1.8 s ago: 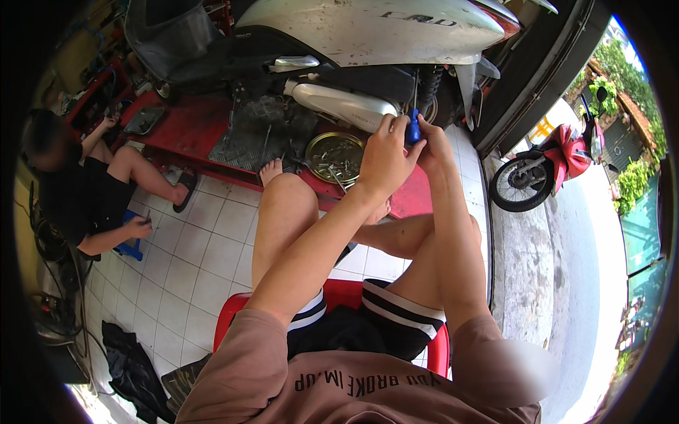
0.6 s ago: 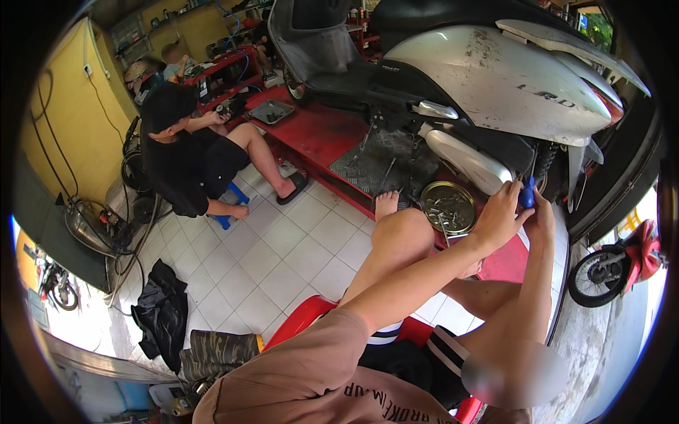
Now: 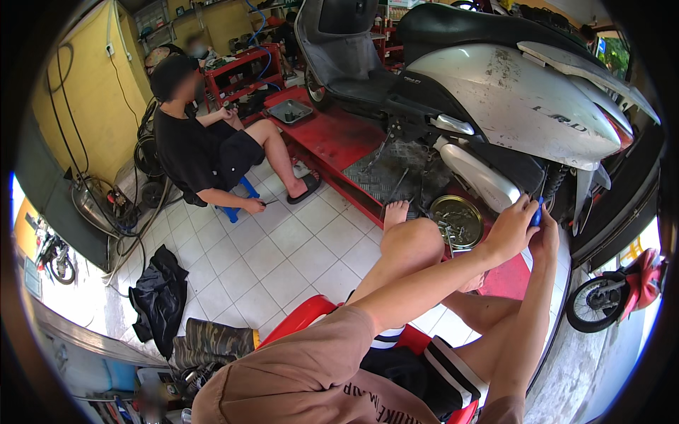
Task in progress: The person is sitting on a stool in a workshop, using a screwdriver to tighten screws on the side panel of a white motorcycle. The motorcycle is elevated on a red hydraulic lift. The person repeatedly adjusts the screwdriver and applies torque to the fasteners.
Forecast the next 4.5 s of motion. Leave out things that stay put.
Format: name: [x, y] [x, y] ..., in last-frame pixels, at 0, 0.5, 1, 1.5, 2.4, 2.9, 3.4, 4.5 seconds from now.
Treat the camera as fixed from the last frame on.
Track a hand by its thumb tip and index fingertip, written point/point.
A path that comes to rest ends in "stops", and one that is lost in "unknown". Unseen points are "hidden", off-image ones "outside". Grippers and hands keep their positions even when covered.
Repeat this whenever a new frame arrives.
left hand: [536, 225]/[535, 208] [538, 228]/[529, 205] [535, 229]/[530, 212] [528, 222]/[535, 212] [521, 223]/[532, 210] [532, 206]/[536, 232] [540, 211]/[532, 223] [538, 210]/[537, 229]

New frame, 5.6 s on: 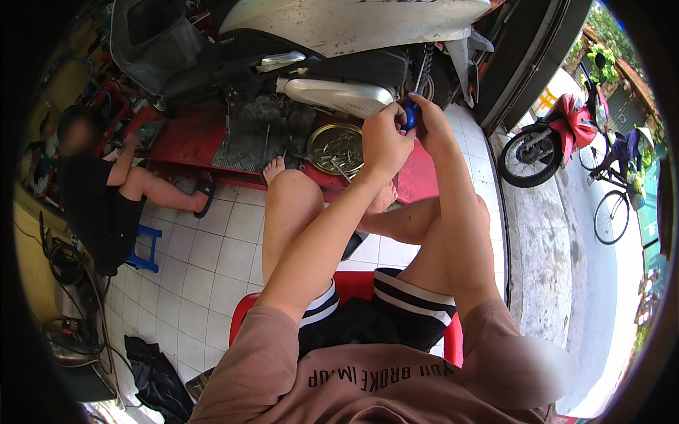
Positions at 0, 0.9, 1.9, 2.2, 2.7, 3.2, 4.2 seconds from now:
blue-handled long screwdriver: [412, 100] [418, 148] [404, 127] [392, 105] [378, 119] [376, 122] [371, 149]
small metal screw: hidden hidden [338, 100] [318, 67] [301, 95] [299, 102] [349, 78]
left hand: [418, 120]/[402, 126] [336, 185]/[334, 184] [339, 103]/[343, 103] [313, 69]/[319, 66] [298, 93]/[303, 89] [299, 104]/[304, 103] [353, 81]/[350, 82]
right hand: [411, 94]/[403, 101] [445, 159]/[448, 155] [431, 139]/[429, 133] [425, 130]/[419, 120] [415, 141]/[406, 129] [416, 145]/[408, 130] [375, 180]/[377, 171]

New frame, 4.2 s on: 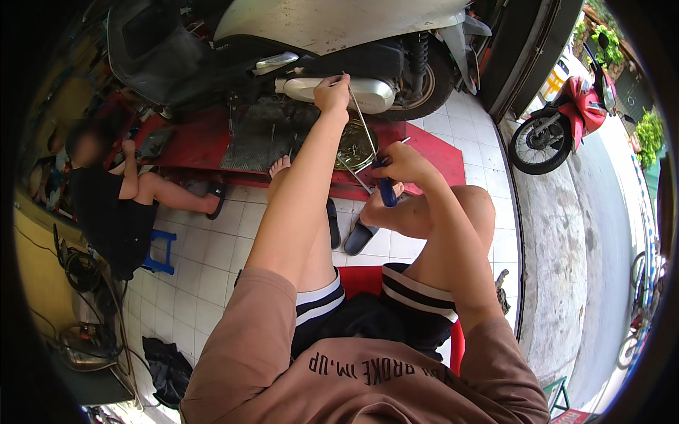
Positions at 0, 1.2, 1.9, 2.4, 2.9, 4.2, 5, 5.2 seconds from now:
blue-handled long screwdriver: [370, 143] [413, 120] [410, 120] [400, 123] [408, 122] stops
left hand: [347, 76]/[345, 77] [407, 89]/[404, 81] [403, 89]/[409, 93] [401, 106]/[403, 110] [406, 113]/[406, 133] [411, 143]/[400, 138] [413, 144]/[403, 135] [410, 136]/[406, 149]
right hand: [375, 174]/[378, 165] [414, 128]/[418, 125] [413, 127]/[412, 124] [394, 126]/[399, 136] [410, 122]/[404, 128] [411, 118]/[409, 126] [411, 120]/[403, 124] [409, 121]/[401, 124]

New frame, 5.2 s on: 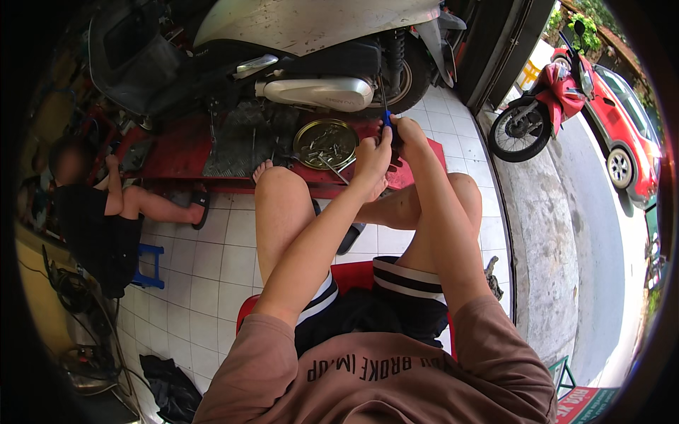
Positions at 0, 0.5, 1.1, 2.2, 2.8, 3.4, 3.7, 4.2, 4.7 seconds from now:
left hand: [393, 130]/[389, 143] [392, 137]/[378, 140] [400, 141]/[390, 154] [393, 147]/[394, 133] [388, 134]/[390, 148] [400, 149]/[394, 138] [401, 152]/[402, 160] [388, 136]/[388, 146] [391, 145]/[393, 131]

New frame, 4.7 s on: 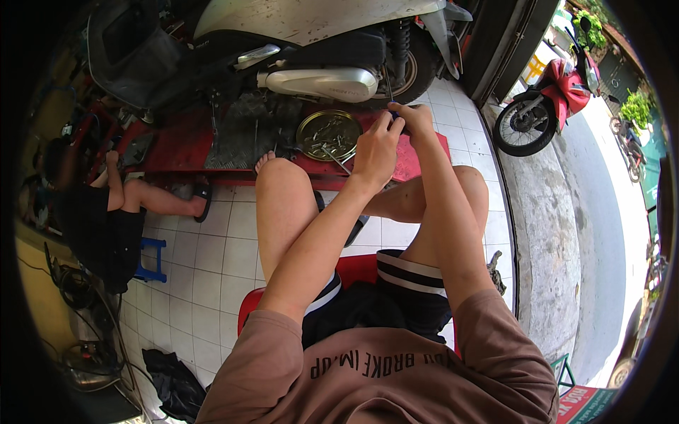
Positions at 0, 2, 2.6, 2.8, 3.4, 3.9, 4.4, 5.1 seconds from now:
left hand: [394, 136]/[397, 122] [390, 120]/[386, 133] [397, 145]/[388, 146] [393, 126]/[395, 138] [395, 142]/[380, 141] [398, 126]/[398, 151] [400, 140]/[385, 142] [402, 135]/[392, 144]
right hand: [390, 101]/[395, 111] [386, 102]/[390, 114] [387, 107]/[383, 109] [394, 104]/[384, 103] [377, 115]/[392, 121] [390, 109]/[389, 115] [385, 107]/[396, 121] [393, 105]/[385, 113]

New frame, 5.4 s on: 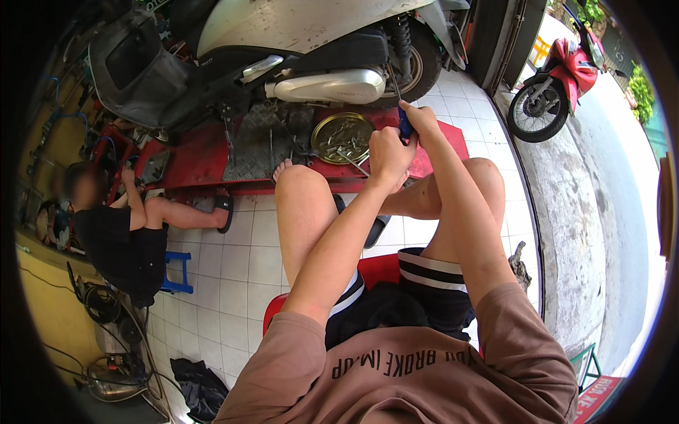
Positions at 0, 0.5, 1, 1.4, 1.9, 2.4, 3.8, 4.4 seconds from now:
blue-handled long screwdriver: [401, 107] [402, 110] [406, 106] [419, 116] [434, 112] [430, 120] [351, 122] [354, 124]
left hand: [417, 135]/[405, 144] [414, 138]/[401, 139] [414, 148]/[403, 143] [390, 197]/[385, 188] [349, 166]/[348, 167] [356, 158]/[361, 158] [283, 107]/[283, 101] [291, 99]/[291, 94]
right hand: [399, 103]/[405, 118] [397, 103]/[404, 115] [405, 102]/[402, 114] [431, 126]/[442, 135] [443, 124]/[451, 133] [442, 133]/[450, 136] [372, 140]/[377, 134] [372, 141]/[375, 134]

